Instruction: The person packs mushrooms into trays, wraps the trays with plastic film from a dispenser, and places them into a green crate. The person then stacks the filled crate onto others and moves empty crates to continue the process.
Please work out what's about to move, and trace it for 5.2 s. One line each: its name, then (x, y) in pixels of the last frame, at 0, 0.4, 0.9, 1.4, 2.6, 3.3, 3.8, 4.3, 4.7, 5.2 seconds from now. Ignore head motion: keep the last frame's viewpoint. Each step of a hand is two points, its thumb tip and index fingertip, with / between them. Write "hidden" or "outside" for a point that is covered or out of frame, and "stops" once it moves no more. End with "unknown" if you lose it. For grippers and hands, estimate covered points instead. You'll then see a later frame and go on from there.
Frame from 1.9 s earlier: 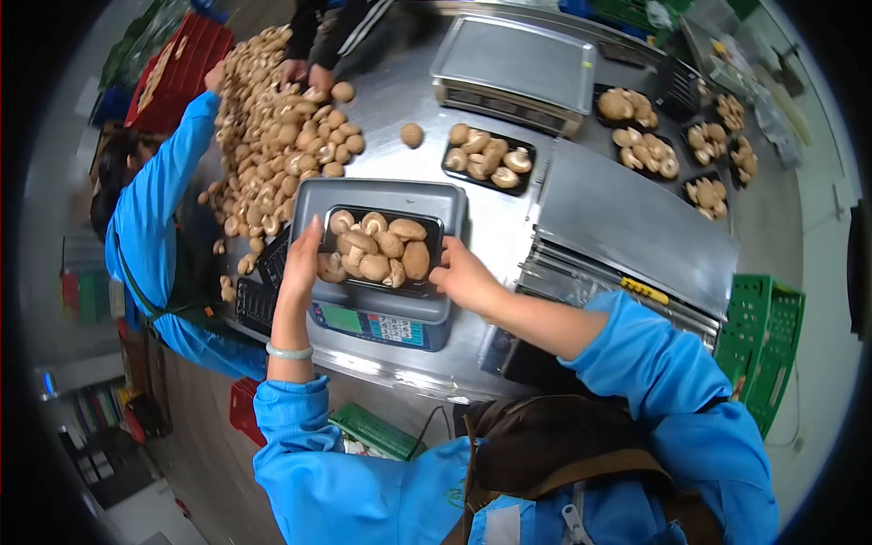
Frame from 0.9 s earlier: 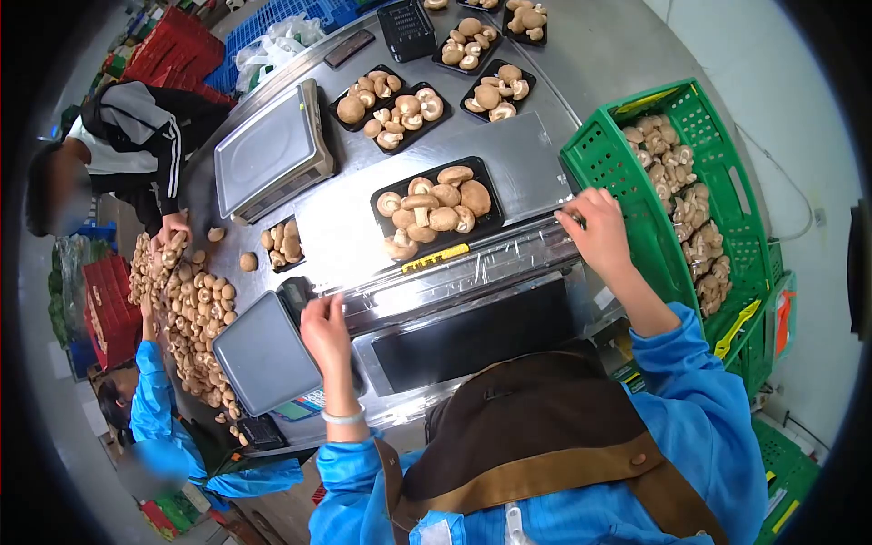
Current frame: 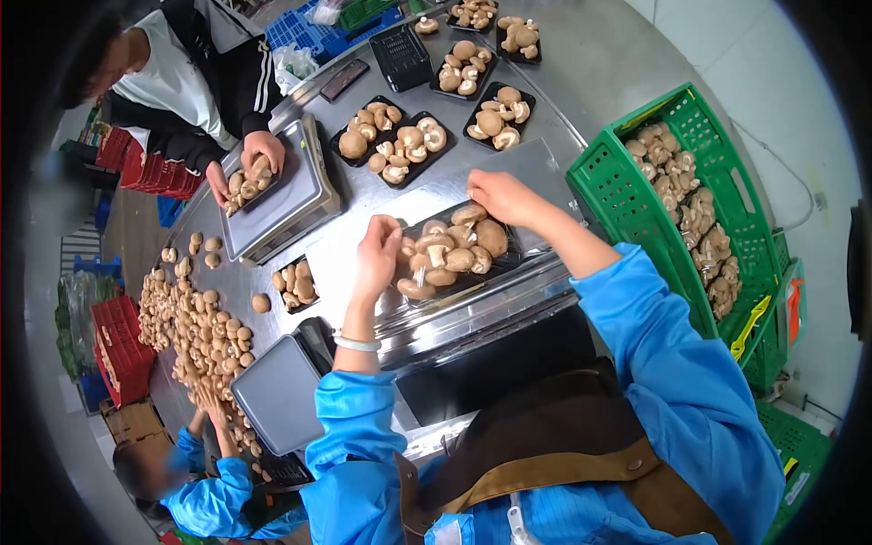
black tray of mushrooms: (454, 251) (471, 296) (510, 378) (546, 393) (741, 264) hidden hidden hidden hidden hidden
clear plastic wrapping film: (456, 272) (465, 293) (492, 357) (516, 371) (466, 317) stops
left hand: (394, 228)/(398, 229) (401, 281)/(406, 296) (453, 366)/(451, 377) (447, 384)/(439, 388) (632, 332)/(634, 327) (332, 329)/(338, 324) (276, 301)/(279, 291) (272, 303)/(271, 295) (284, 265)/(283, 252) (349, 204)/(324, 184)
right hand: (467, 192)/(476, 188) (502, 245)/(508, 247) (540, 335)/(552, 333) (624, 355)/(628, 348) (757, 270)/(751, 256) (679, 263)/(684, 259) (279, 278)/(280, 261) (287, 288)/(300, 272) (391, 181)/(390, 161) (418, 142)/(425, 124)

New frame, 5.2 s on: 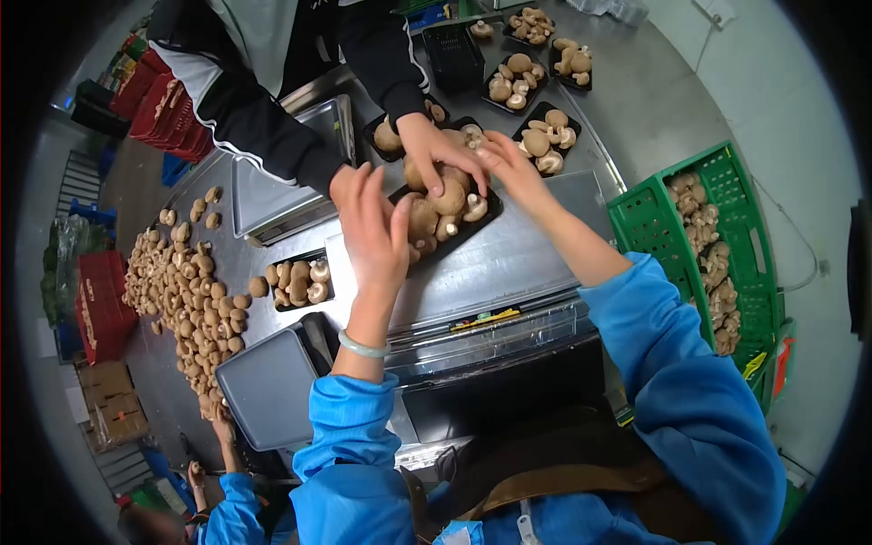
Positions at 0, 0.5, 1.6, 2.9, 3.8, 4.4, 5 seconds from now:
black tray of mushrooms: hidden hidden hidden hidden hidden (744, 359) (733, 328)
black tray of mushrooms: (446, 213) (467, 216) (481, 265) (532, 392) (558, 409) (601, 490) (740, 347)
clear plastic wrapping film: (490, 347) (490, 347) (497, 331) (513, 369) (553, 400) (495, 332) (495, 332)
left hand: (400, 203)/(375, 175) (455, 233)/(434, 198) (423, 350)/(413, 358) (449, 389)/(451, 404) (490, 389)/(491, 384) (625, 488)/(631, 471) (719, 319)/(731, 315)
right hand: (481, 150)/(485, 132) (461, 224)/(475, 163) (577, 314)/(587, 315) (592, 340)/(592, 347) (634, 392)/(640, 390) (611, 464)/(600, 452) (759, 348)/(751, 338)

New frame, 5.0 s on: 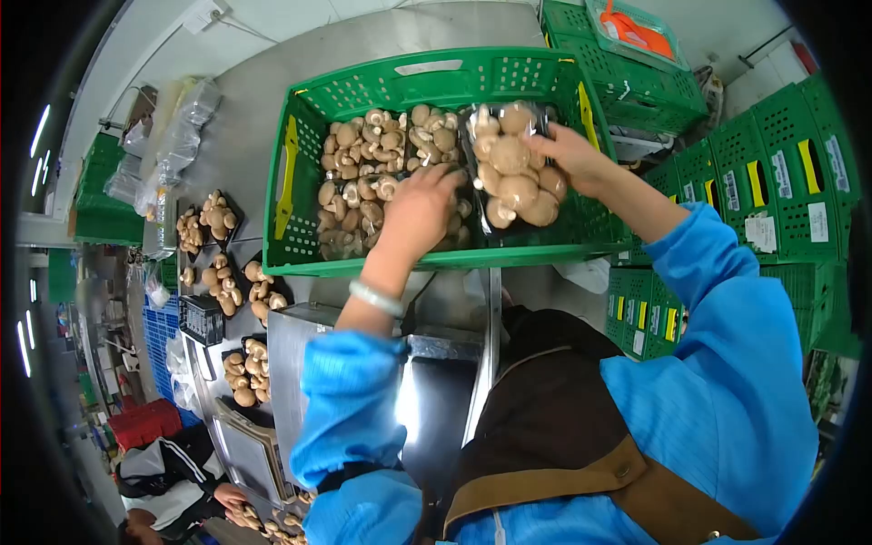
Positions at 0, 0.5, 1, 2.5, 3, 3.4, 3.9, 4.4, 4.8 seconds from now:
black tray of mushrooms: (515, 166) (488, 206) hidden hidden hidden hidden hidden hidden hidden
black tray of mushrooms: (320, 503) (320, 503) (320, 503) (303, 437) (307, 435) (307, 436) (307, 436) (322, 437) (351, 490)
clear plastic wrapping film: (374, 429) (374, 429) (374, 429) (374, 429) (374, 429) (373, 434) (297, 473) (340, 433) (351, 485)
left hand: (447, 208)/(454, 181) (441, 206)/(430, 175) (283, 520)/(286, 510) (303, 467)/(295, 464) (313, 464)/(299, 461) (352, 500)/(355, 504) (271, 534)/(275, 529) (295, 455)/(310, 451) (326, 514)/(347, 514)
right hand: (523, 141)/(512, 140) (502, 188)/(521, 175) (393, 235)/(389, 229) (282, 426)/(290, 403) (313, 422)/(293, 400) (359, 382)/(360, 363) (243, 410)/(253, 413) (293, 409)/(306, 395) (305, 464)/(326, 449)

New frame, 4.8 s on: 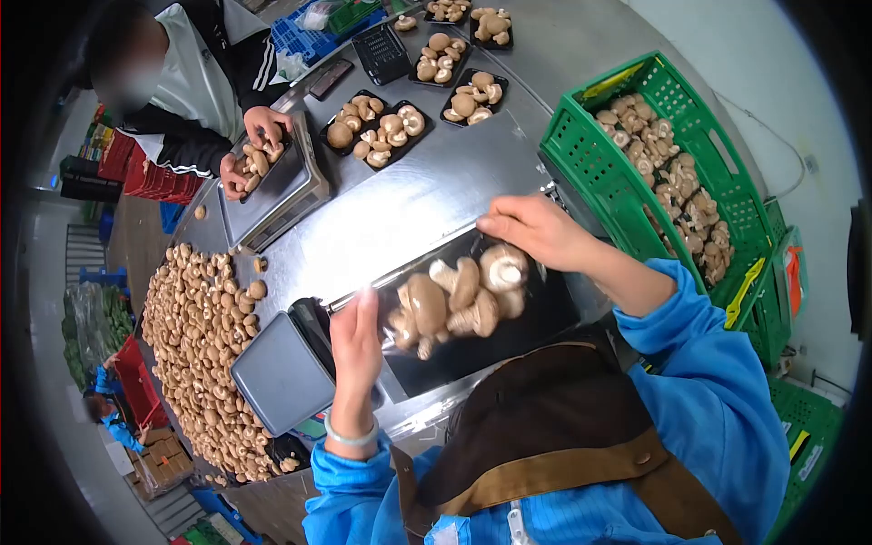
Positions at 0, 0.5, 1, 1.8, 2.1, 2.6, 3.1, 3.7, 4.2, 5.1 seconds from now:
black tray of mushrooms: hidden hidden hidden (708, 258) (708, 258) (666, 258) (626, 519) stops
black tray of mushrooms: (456, 297) (487, 334) (529, 339) (506, 371) (727, 269) (673, 295) (625, 537) stops
green crate of wrapped mushroom trays: (661, 184) (661, 184) (661, 184) (661, 184) (661, 184) (661, 184) (661, 184) (706, 255) (643, 476) (608, 485)
clear plastic wrapping film: (452, 293) (487, 332) (538, 339) (637, 307) hidden hidden hidden hidden hidden hidden
left hand: (369, 292)/(383, 316) (431, 340)/(423, 340) (471, 320)/(477, 303) (615, 373)/(623, 359) (711, 252)/(719, 247) (678, 257)/(689, 263) (697, 218)/(713, 207) (694, 84)/(682, 82) (711, 410)/(705, 401) (623, 455)/(632, 425)
right hand: (481, 226)/(503, 238) (533, 293)/(541, 290) (596, 319)/(599, 316) (649, 419)/(645, 348) (773, 265)/(768, 261) (711, 277)/(719, 285) (716, 276)/(722, 260) (744, 340)/(747, 335) outside/(646, 539) outside

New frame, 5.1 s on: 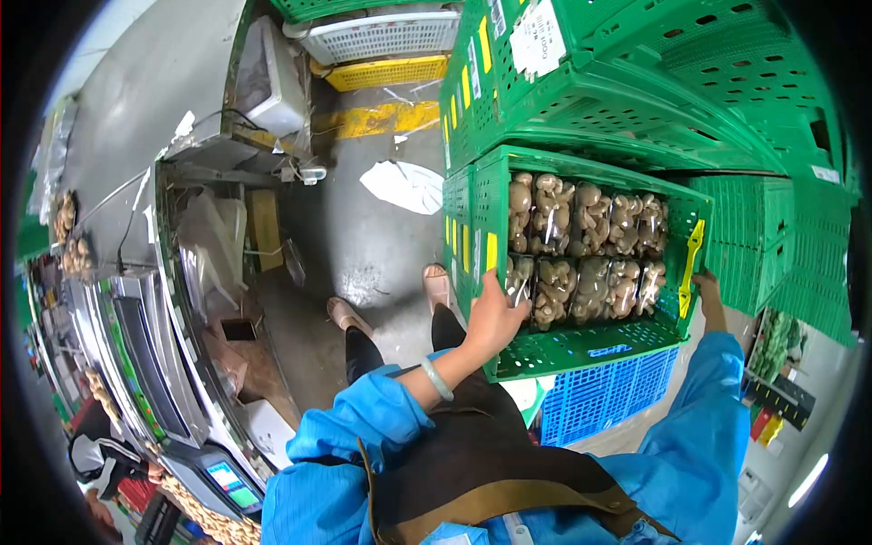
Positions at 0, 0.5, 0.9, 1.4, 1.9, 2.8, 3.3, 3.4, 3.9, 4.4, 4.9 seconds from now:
green crate of wrapped mushroom trays: (589, 259) (583, 257) (576, 245) (650, 207) stops
empty green folding crate: (774, 238) (774, 238) (774, 238) (774, 238) (737, 181) (711, 219) (654, 303) (626, 316) (494, 252) (265, 101) (223, 127)
left hand: (523, 302)/(491, 271) (510, 299)/(497, 274) (509, 294)/(504, 270) (533, 276)/(529, 247) (561, 243)/(545, 225) (591, 245)/(579, 231) (584, 294)/(566, 276) (597, 325)/(593, 310) (536, 285)/(536, 257) (215, 212)/(214, 190) (160, 233)/(163, 225)
right hand: (695, 273)/(698, 264) (686, 253)/(698, 240) (598, 396)/(601, 382) unknown

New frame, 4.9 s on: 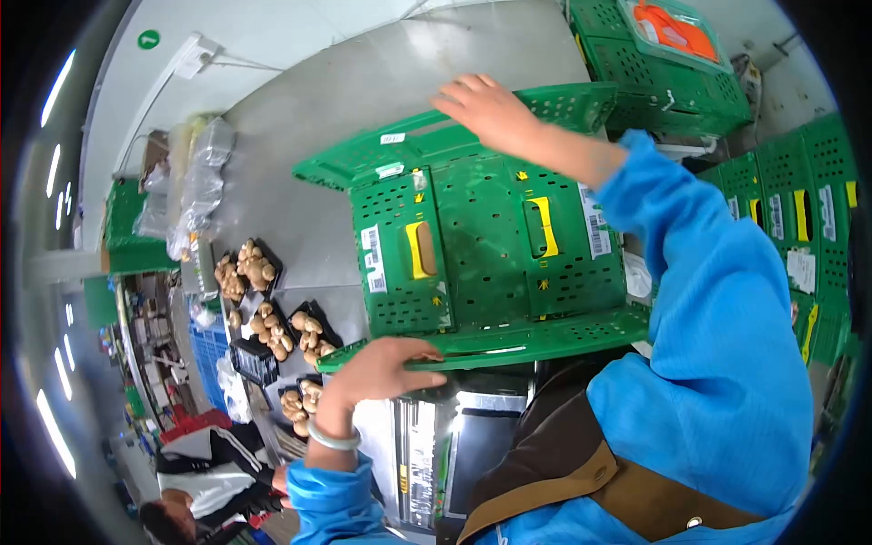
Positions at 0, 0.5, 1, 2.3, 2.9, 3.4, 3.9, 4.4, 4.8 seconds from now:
black tray of mushrooms: (357, 493) (357, 493) (357, 493) (357, 493) (357, 493) (376, 513) outside outside outside
black tray of mushrooms: (303, 483) (303, 483) (303, 483) (353, 408) (361, 457) (361, 457) (361, 457) (361, 457) (380, 475)
empty green folding crate: (480, 238) (493, 226) (488, 234) (409, 353) stops
left hand: (439, 369)/(434, 352) (457, 298)/(447, 290) (351, 299)/(344, 296) (364, 453)/(337, 453) (361, 524)/(357, 523) (375, 532)/(371, 530) outside (375, 526)/(361, 522) (367, 485)/(351, 479)
right hand: (466, 124)/(443, 111) (525, 304)/(526, 301) (609, 322)/(610, 299) (330, 413)/(316, 390) (334, 479)/(318, 459) (360, 515)/(348, 495) outside (320, 439)/(308, 422) (360, 467)/(344, 451)

